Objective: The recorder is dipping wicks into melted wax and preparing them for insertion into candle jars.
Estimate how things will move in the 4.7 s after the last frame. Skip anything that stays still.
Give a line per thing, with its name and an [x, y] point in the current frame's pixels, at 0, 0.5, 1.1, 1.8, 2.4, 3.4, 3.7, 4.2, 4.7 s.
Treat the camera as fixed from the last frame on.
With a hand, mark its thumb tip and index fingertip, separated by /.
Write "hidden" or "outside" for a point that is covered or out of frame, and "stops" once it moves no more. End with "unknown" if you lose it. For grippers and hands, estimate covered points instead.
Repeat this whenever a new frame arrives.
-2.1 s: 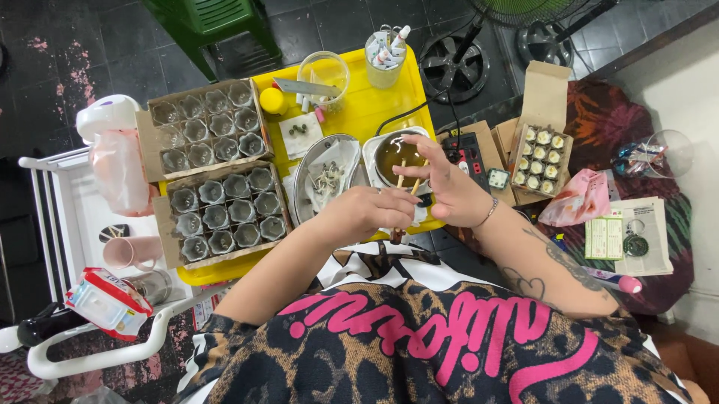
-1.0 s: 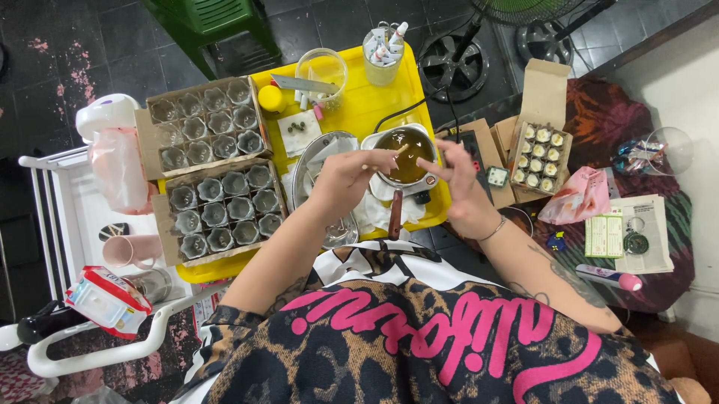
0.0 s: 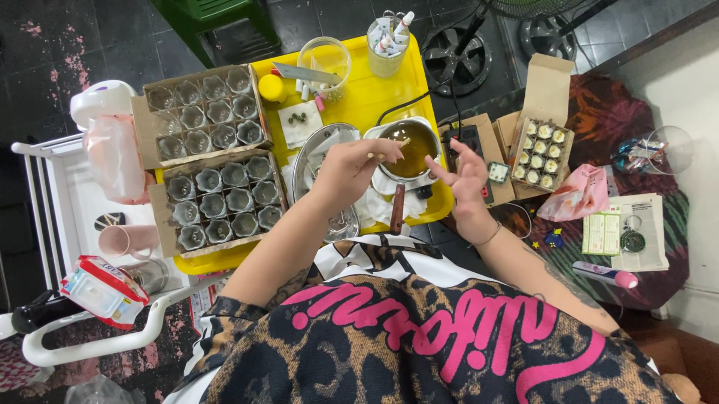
pair of wooden chopsticks: [393, 148] [381, 141] [393, 139] [386, 134] [387, 132] [408, 138] [409, 137] [406, 136] [403, 133]
left hand: [379, 158]/[390, 156] [383, 146]/[391, 140] [396, 139]/[394, 133] [393, 132]/[388, 129] [392, 123]/[384, 116] [412, 137]/[413, 129] [411, 137]/[414, 128] [408, 132]/[410, 122] [407, 127]/[406, 115]
right hand: [466, 202]/[468, 149] [482, 193]/[501, 137] [453, 164]/[453, 102] [422, 179]/[433, 118] [470, 164]/[461, 114] [488, 146]/[461, 89] [471, 159]/[452, 96] [453, 180]/[448, 109] [473, 157]/[463, 98]

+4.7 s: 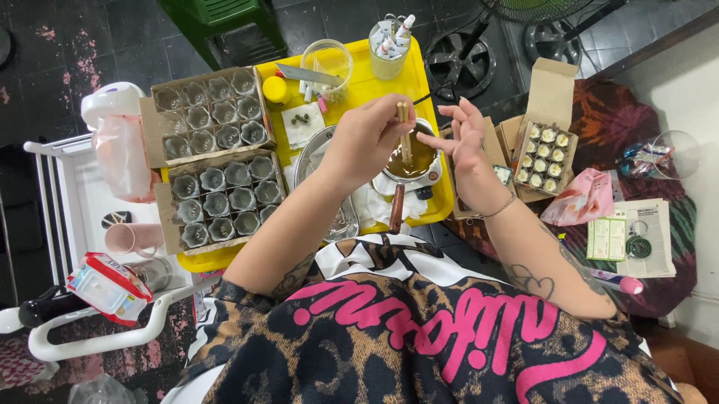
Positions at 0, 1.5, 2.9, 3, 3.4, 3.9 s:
pair of wooden chopsticks: [404, 132] [400, 128] [388, 126] stops
left hand: [409, 126]/[408, 115] [408, 122]/[398, 105] [390, 112]/[376, 108] [392, 115]/[378, 112] [398, 121]/[386, 117] [398, 121]/[386, 119]
right hand: [475, 157]/[466, 98] [483, 166]/[473, 104] [488, 173]/[487, 124] [474, 177]/[479, 136] [413, 222]/[426, 174] [428, 215]/[451, 166]

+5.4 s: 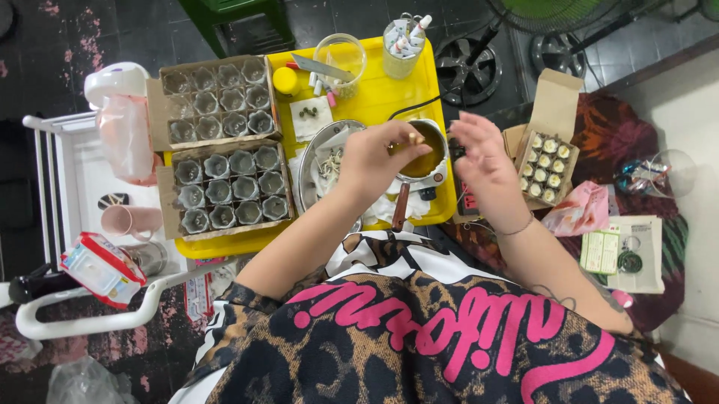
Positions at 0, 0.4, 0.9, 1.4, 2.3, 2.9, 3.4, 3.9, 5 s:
pair of wooden chopsticks: [407, 143] [414, 142] [419, 149] [404, 146] [422, 135] [400, 151] [431, 157] [455, 147] [430, 147]
steel kidney-shaped tray of wicks: [326, 168] [326, 168] [310, 182] [296, 176] [192, 116] [187, 107] [186, 111] [197, 118] [164, 102]
left hand: [426, 150]/[414, 137] [419, 164]/[403, 136] [295, 212]/[281, 206] [284, 210]/[271, 198] [159, 144]/[149, 125] [150, 134]/[143, 115] [148, 137]/[142, 119] [159, 143]/[154, 125] [122, 123]/[118, 103]
right hand: [459, 161]/[457, 125] [418, 141]/[412, 135] [411, 135]/[419, 135] [404, 123]/[414, 131] [437, 107]/[429, 133] [405, 144]/[408, 145] [483, 139]/[477, 139] [526, 137]/[509, 134] [443, 129]/[449, 115]

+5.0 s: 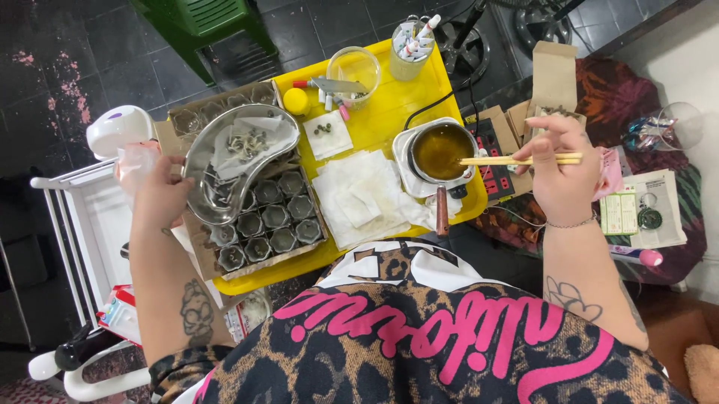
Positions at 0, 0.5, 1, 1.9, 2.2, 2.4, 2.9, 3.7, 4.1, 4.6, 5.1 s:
pair of wooden chopsticks: [521, 159] [529, 146] [542, 150] [523, 151] [508, 157] [506, 161] [506, 126] [480, 138] [450, 147] [439, 143] [421, 141]
steel kidney-shaped tray of wicks: [234, 156] [233, 148] [234, 144] [245, 141] stops
left hand: [194, 182]/[186, 163] [188, 171]/[182, 157] [189, 162]/[180, 156] [426, 203]/[422, 195] [447, 211]/[445, 218] [446, 214]/[451, 217] [438, 214]/[444, 214] [423, 197]/[419, 195] [453, 159]/[462, 135] [438, 148]/[441, 140] [431, 146]/[434, 139]
right hand: [539, 141]/[534, 125] [565, 127]/[546, 115] [591, 114]/[564, 116] [559, 124]/[539, 124] [521, 138]/[517, 115] [516, 144]/[507, 118] [512, 104]/[501, 76] [471, 126]/[465, 120] [433, 156]/[427, 118] [485, 198]/[492, 186] [415, 222]/[392, 214]

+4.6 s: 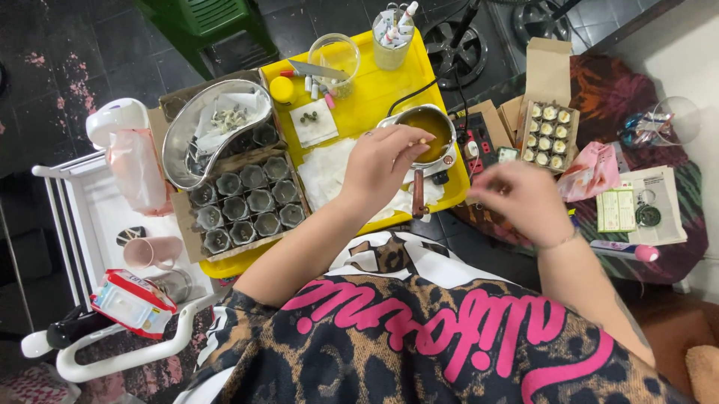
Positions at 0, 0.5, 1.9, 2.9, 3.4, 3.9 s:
pair of wooden chopsticks: [424, 141] [406, 139] [403, 144] [407, 138] [433, 142] [404, 188]
crumpled white tissue: [429, 193] [415, 200] [418, 202] stops
left hand: [423, 147]/[426, 138] [416, 144]/[419, 137] [406, 151]/[413, 143] [418, 146]/[414, 123] [399, 201]/[393, 200] [414, 211]/[414, 218]
right hand: [472, 196]/[479, 185] [405, 221]/[382, 212] [419, 208]/[413, 193] [408, 144]/[405, 124] [425, 125]/[437, 133] [400, 235]/[408, 218]

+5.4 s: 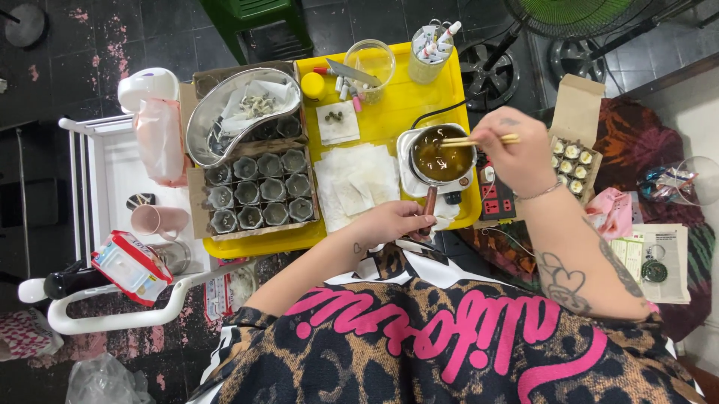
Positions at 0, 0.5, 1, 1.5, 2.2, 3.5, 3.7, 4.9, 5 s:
pair of wooden chopsticks: [477, 140] [493, 165] [481, 147] [470, 170] [469, 175] [489, 173] [484, 158] [512, 167] [507, 178]
left hand: [432, 220]/[432, 225] [435, 220]/[434, 224] [434, 221]/[433, 225] [434, 222]/[434, 226] [434, 222]/[434, 228] [383, 205]/[395, 203] [377, 209]/[389, 208] [398, 215]/[408, 213] [402, 218]/[411, 215]
right hand: [474, 132]/[475, 136] [488, 150]/[488, 152] [472, 144]/[476, 142] [460, 172]/[463, 167] [461, 175]/[464, 170] [491, 161]/[492, 165] [482, 155]/[484, 157] [507, 164]/[507, 155] [500, 175]/[500, 164]

